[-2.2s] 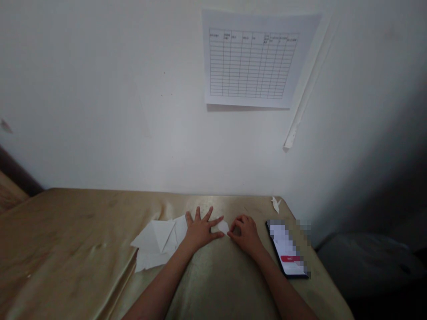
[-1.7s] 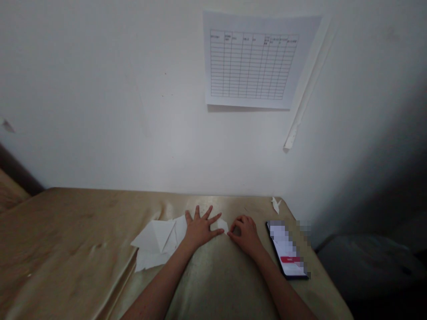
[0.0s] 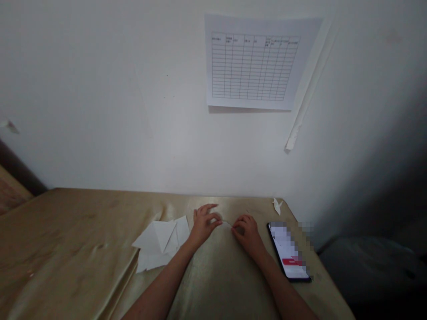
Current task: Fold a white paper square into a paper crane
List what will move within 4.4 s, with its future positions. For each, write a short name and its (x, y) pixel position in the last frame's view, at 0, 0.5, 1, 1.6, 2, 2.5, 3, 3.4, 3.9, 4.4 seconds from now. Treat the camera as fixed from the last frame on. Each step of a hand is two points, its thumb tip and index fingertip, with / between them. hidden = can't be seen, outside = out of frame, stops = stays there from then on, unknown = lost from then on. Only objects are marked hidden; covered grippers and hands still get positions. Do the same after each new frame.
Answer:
left hand: (220, 222)/(220, 221) (223, 226)/(224, 219) (223, 230)/(226, 221) (224, 232)/(226, 226) (224, 228)/(223, 228) (220, 234)/(224, 228) (220, 233)/(224, 227) (222, 241)/(225, 228) (224, 240)/(224, 233) (224, 235)/(225, 234)
right hand: (235, 229)/(234, 229) (238, 229)/(235, 229) (233, 231)/(229, 230) (233, 232)/(227, 227) (232, 231)/(227, 228) (233, 232)/(226, 227) (232, 230)/(228, 228) (232, 234)/(226, 233) (232, 237)/(227, 232) (230, 238)/(229, 232)

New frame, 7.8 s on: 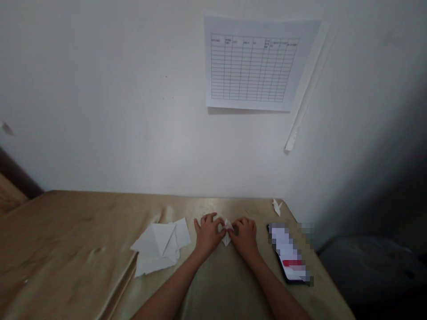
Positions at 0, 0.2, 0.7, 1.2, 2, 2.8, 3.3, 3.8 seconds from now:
left hand: (224, 231)/(224, 226) (223, 230)/(224, 226) (221, 231)/(223, 225) (221, 232)/(222, 228) (224, 241)/(223, 228) (224, 247)/(223, 228) (224, 247)/(223, 230) (224, 228)/(224, 226)

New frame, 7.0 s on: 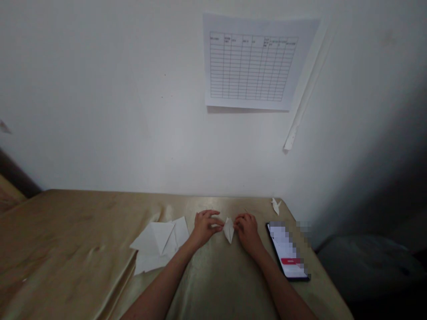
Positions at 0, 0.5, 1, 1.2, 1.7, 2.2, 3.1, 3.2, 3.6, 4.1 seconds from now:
right hand: (237, 226)/(234, 226) (235, 229)/(233, 228) (234, 229)/(232, 229) (234, 229)/(232, 229) (228, 232)/(231, 229) (226, 240)/(231, 228) (231, 228)/(231, 226) stops

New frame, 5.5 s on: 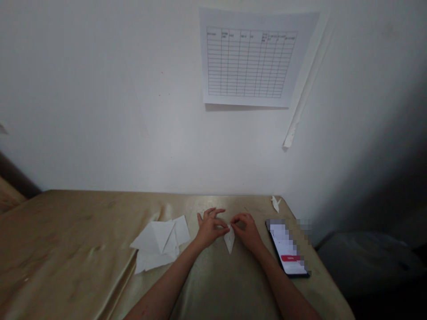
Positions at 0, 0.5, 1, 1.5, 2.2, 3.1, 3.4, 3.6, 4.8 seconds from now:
small white paper folded into a diamond: (230, 237) (230, 238) (230, 238) (230, 238) (230, 238) (230, 228) (229, 228) (224, 222) (223, 218)
left hand: (229, 232)/(228, 230) (230, 229)/(228, 228) (230, 230)/(228, 230) (230, 227)/(229, 228) (228, 228)/(227, 229) (226, 238)/(228, 228) (226, 238)/(233, 229) (226, 236)/(230, 223) (226, 226)/(228, 216)

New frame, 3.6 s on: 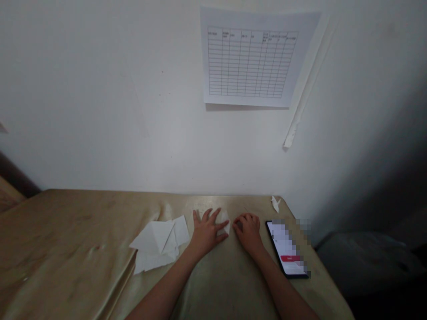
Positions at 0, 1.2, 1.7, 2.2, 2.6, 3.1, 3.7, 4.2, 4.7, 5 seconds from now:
left hand: (226, 236)/(230, 223) (226, 226)/(228, 216) (226, 226)/(229, 217) (223, 226)/(227, 218) (223, 225)/(225, 217) (223, 225)/(224, 215) (224, 225)/(225, 214) (225, 224)/(224, 212) (217, 217)/(218, 207) (218, 218)/(218, 217)
right hand: (235, 224)/(235, 224) (229, 229)/(228, 227) (229, 228)/(228, 227) (229, 228)/(228, 227) (229, 228)/(229, 227) (229, 228)/(229, 227) (229, 228)/(229, 227) (229, 227)/(229, 226) (230, 229)/(229, 229) (229, 232)/(227, 231)

